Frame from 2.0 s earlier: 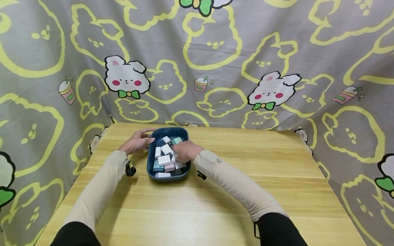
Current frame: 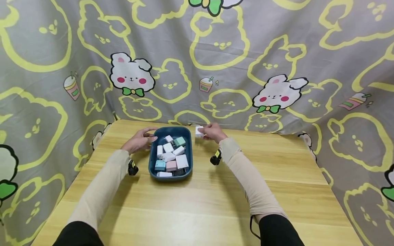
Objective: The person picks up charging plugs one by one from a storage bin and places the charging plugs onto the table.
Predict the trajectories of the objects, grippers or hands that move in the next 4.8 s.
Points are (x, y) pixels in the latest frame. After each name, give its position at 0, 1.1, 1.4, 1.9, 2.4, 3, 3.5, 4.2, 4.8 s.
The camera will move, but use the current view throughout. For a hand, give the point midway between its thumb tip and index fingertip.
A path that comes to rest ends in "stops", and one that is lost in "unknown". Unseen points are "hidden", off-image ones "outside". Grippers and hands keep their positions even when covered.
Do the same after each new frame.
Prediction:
small white charging plug: (199, 131) (208, 137) stops
right hand: (201, 131) (209, 138) (210, 139) (214, 129) (191, 136) (181, 157) (181, 162) stops

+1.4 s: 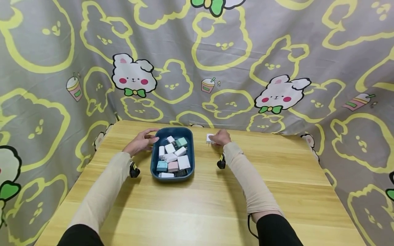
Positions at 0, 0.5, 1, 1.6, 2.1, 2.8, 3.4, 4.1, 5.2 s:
large white charging plug: (183, 162) (183, 162) (183, 162) (183, 162) (182, 163) (180, 164) (180, 163) (183, 157) (209, 135)
right hand: (212, 140) (216, 129) (193, 137) (183, 158) (182, 163) (180, 165) (181, 164) (183, 157) (209, 136)

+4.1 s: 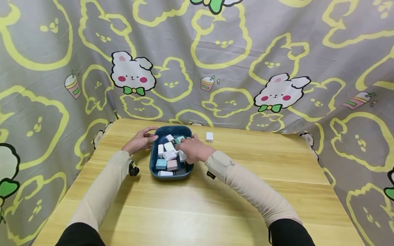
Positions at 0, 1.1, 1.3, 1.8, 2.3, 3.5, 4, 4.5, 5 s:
large white charging plug: (182, 156) (208, 133) (214, 132) (224, 134) (227, 137) stops
right hand: (182, 155) (208, 134) (216, 132) (226, 134) (229, 136) (227, 126) (203, 125) (180, 139) (176, 148)

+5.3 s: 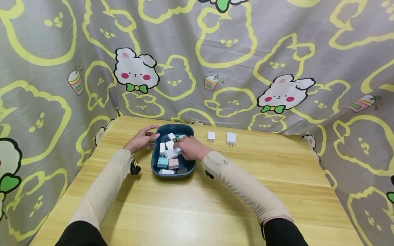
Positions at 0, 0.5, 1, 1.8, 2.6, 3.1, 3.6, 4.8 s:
white charging plug: (179, 150) (179, 150) (180, 148) (184, 140) (207, 131) (229, 123) (244, 129) (250, 141)
right hand: (177, 150) (178, 152) (179, 148) (183, 139) (207, 128) (231, 121) (247, 127) (254, 140)

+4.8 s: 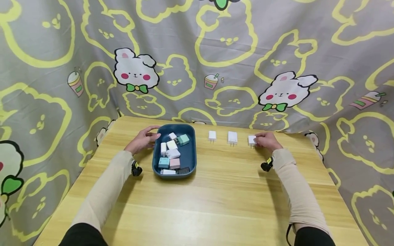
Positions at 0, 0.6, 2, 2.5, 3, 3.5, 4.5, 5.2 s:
white charging plug: (174, 154) (174, 154) (174, 154) (174, 154) (172, 153) (172, 152) (183, 143) (212, 139)
right hand: (256, 139) (263, 132) (182, 138) (172, 149) (170, 153) (169, 156) (180, 146) (211, 142)

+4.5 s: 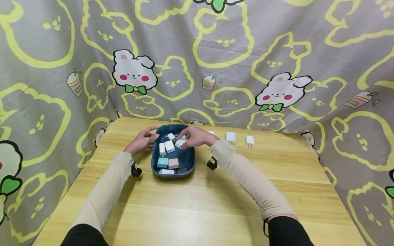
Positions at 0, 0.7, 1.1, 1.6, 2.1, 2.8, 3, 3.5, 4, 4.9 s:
white charging plug: (181, 143) (210, 139) (227, 138) (241, 140) (256, 139) (265, 142) stops
right hand: (179, 145) (209, 141) (226, 140) (242, 142) (257, 140) (268, 143) (269, 142) (269, 142) (267, 139) (225, 129)

